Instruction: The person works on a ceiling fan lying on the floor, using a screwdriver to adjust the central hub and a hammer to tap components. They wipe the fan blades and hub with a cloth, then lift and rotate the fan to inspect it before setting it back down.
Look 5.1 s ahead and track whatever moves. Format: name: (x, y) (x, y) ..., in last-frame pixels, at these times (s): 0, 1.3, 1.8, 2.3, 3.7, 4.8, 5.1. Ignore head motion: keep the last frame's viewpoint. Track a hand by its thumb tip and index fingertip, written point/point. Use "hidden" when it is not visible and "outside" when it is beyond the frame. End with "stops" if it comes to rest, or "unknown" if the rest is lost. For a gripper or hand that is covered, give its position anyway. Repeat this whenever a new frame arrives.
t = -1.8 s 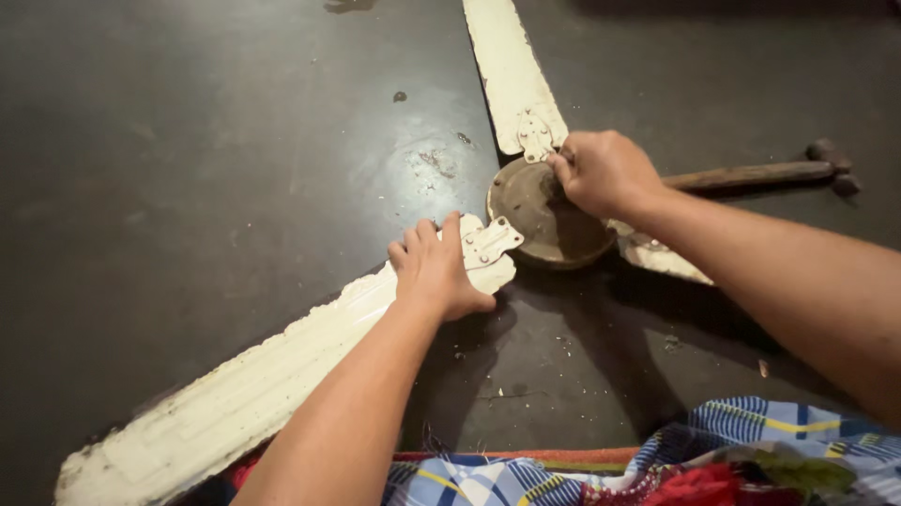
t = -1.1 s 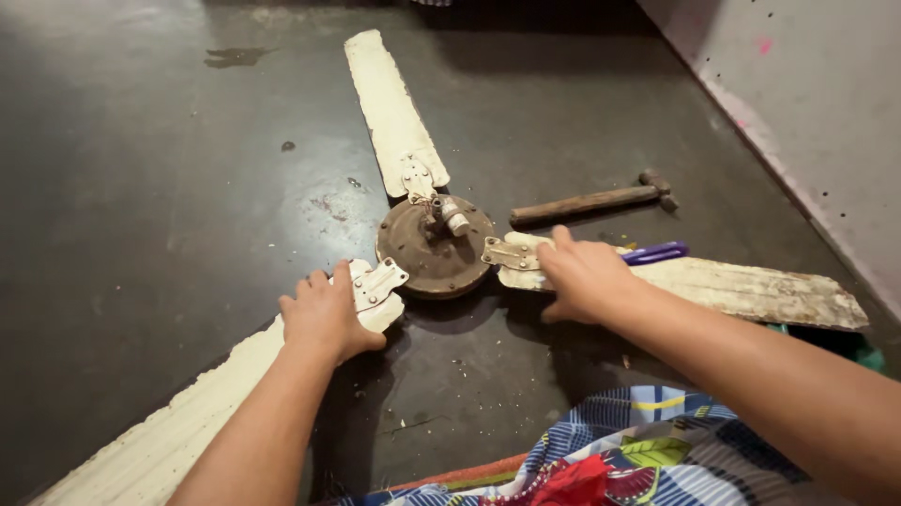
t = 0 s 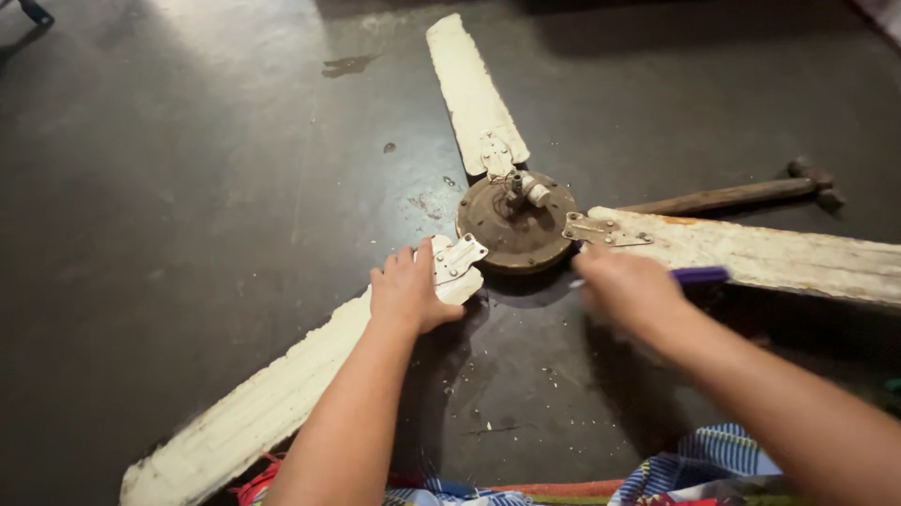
three-blade cream ceiling fan: (517, 222) (506, 216) (503, 230) (508, 249) stops
blue and yellow screwdriver: (679, 277) (727, 223) (701, 241) (746, 271) hidden hidden hidden
left hand: (458, 316)/(422, 240) (453, 305)/(413, 234) (451, 330)/(405, 257) (479, 310)/(396, 254) (469, 288)/(454, 277) (469, 297)/(454, 284) (468, 297)/(453, 286)
right hand: (593, 289)/(592, 278) (617, 203)/(628, 192) (622, 240)/(623, 214) (627, 219)/(632, 217) (488, 291)/(487, 282) (485, 301)/(485, 294) (483, 302)/(488, 294)

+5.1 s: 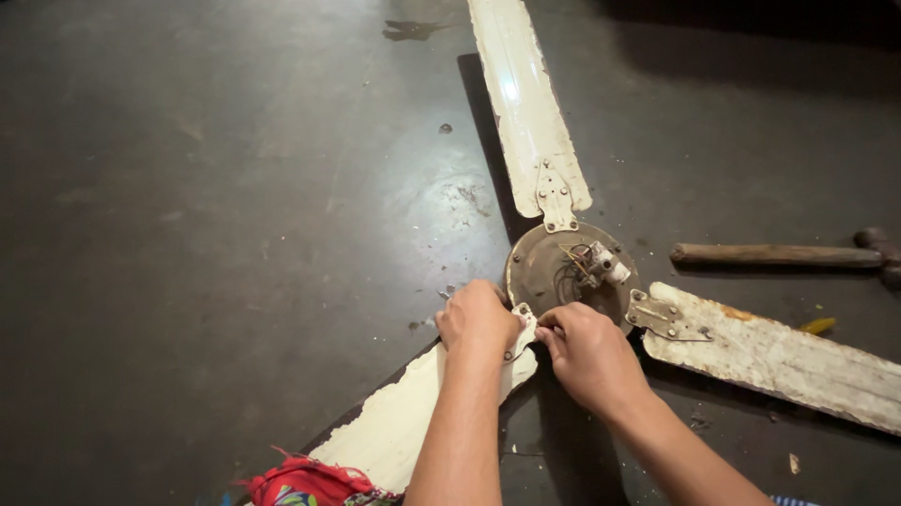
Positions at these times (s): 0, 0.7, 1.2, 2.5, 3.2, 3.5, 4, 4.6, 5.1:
blue and yellow screwdriver: hidden (645, 369) (645, 369) (647, 335) (589, 346) (579, 342) (575, 341) stops
left hand: (520, 323)/(504, 306) (520, 325)/(506, 307) (516, 323)/(506, 308) (543, 344)/(544, 327) stops
right hand: (540, 334)/(545, 326) (533, 328)/(556, 329) (527, 332)/(557, 334) (662, 351)/(647, 325) (596, 356)/(603, 338) (586, 353)/(606, 338) (585, 347)/(595, 332) (580, 346)/(593, 333) (589, 347)/(583, 334)

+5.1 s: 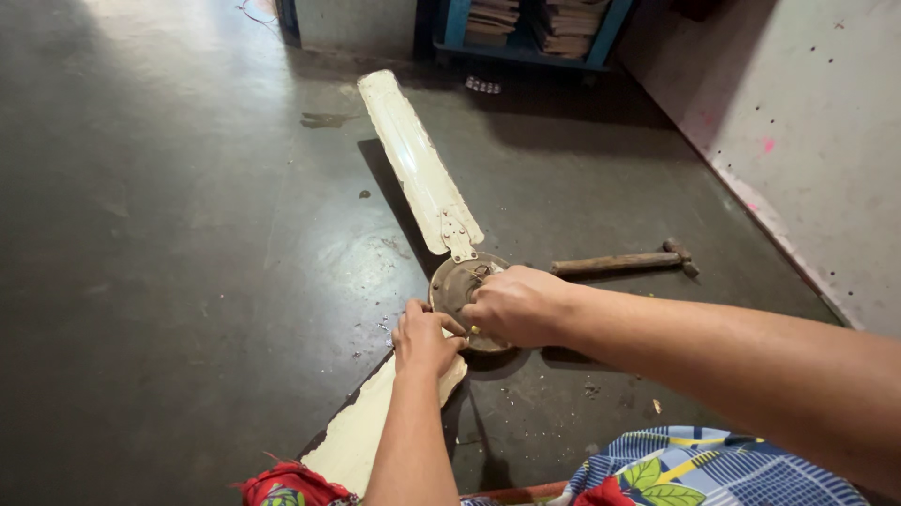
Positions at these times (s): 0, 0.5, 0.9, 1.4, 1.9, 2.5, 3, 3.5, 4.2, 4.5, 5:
left hand: (465, 344)/(460, 332) (462, 348)/(457, 330) (437, 328)/(445, 315) (429, 318)/(434, 302) (427, 318)/(432, 303) (425, 325)/(431, 306) (430, 321)/(431, 305) (438, 320)/(419, 333) stops
right hand: (492, 331)/(486, 322) (489, 327)/(493, 326) (501, 331)/(494, 321) (494, 331)/(492, 318) (491, 335)/(490, 320) (492, 337)/(488, 322) (507, 340)/(514, 326) (489, 337)/(493, 325) (486, 322)/(480, 312) (493, 329)/(481, 318) (513, 343)/(519, 340)

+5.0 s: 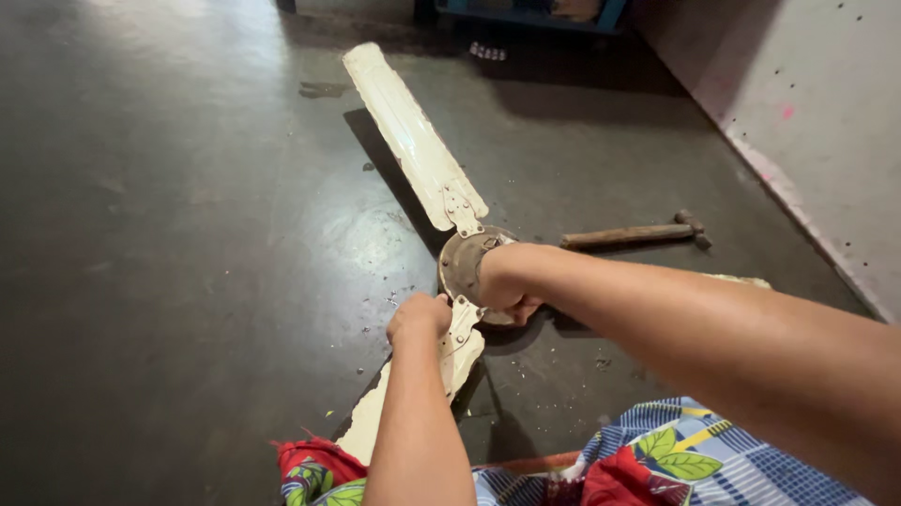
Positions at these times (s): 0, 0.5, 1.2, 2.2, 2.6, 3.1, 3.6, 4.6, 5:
right hand: (522, 316)/(529, 312) (502, 294)/(508, 295) (509, 296)/(507, 295) (510, 300)/(508, 292) (512, 301)/(518, 284) (527, 302)/(520, 289) (519, 299)/(516, 293) (515, 303)/(523, 302) (519, 307)/(529, 297)

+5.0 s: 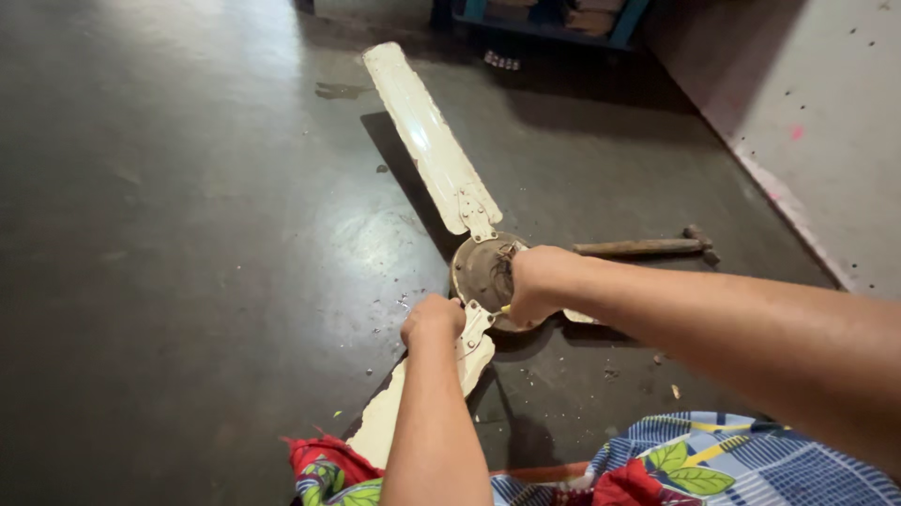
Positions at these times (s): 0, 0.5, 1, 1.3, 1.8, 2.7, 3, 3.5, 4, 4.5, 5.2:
blue and yellow screwdriver: (510, 308) (503, 303) (510, 302) (510, 301) (511, 300) (510, 304) (510, 306) (510, 304) (509, 303) (508, 302) (557, 303)
right hand: (530, 311)/(541, 301) (532, 300)/(535, 295) (526, 303)/(526, 297) (526, 313)/(533, 306) (529, 306)/(522, 292) (521, 295)/(519, 287) (521, 302)/(537, 300) (517, 303)/(518, 295) (521, 304)/(525, 298) (544, 311)/(552, 311) (549, 311)/(573, 313)

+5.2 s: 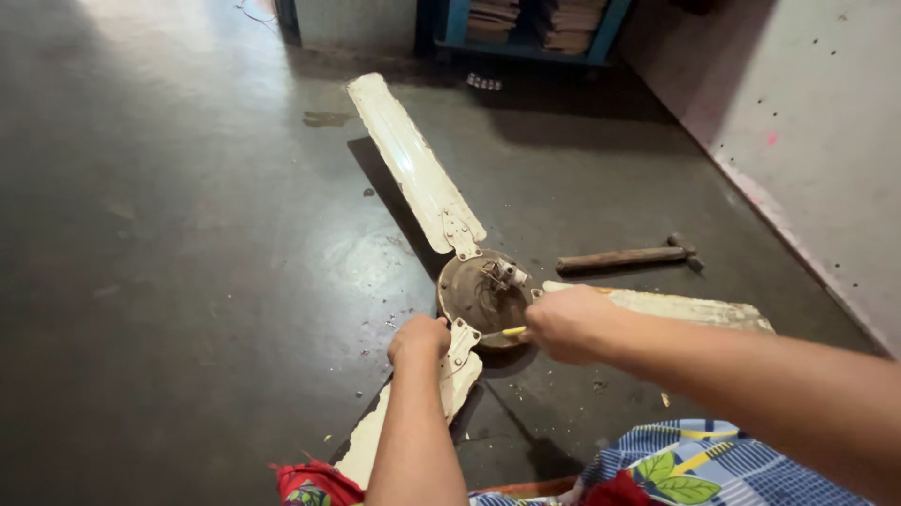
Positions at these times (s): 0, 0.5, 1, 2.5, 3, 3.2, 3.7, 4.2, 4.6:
three-blade cream ceiling fan: (486, 297) (487, 294) (486, 294) (518, 272) (501, 277) (504, 276) (505, 272) (501, 290) (501, 290)
blue and yellow screwdriver: (525, 330) (589, 391) (603, 362) (556, 377) stops
wooden-handled hammer: (629, 257) (629, 257) (629, 257) (629, 257) (643, 255) (658, 252) (670, 248) (577, 182) (525, 296)
left hand: (443, 316)/(427, 329) (438, 315)/(419, 326) (434, 307)/(414, 314) (526, 172)/(511, 188) (515, 202)/(488, 211) (514, 204)/(488, 213) (507, 195)/(489, 206) (369, 181)/(374, 186) (342, 265)/(340, 257)
right hand: (527, 334)/(551, 334) (593, 402)/(608, 388) (608, 373)/(620, 365) (622, 245)/(630, 228) (607, 241)/(616, 247) (628, 240)/(643, 236) (662, 220)/(660, 237) (601, 275)/(603, 275) (604, 384)/(614, 369)

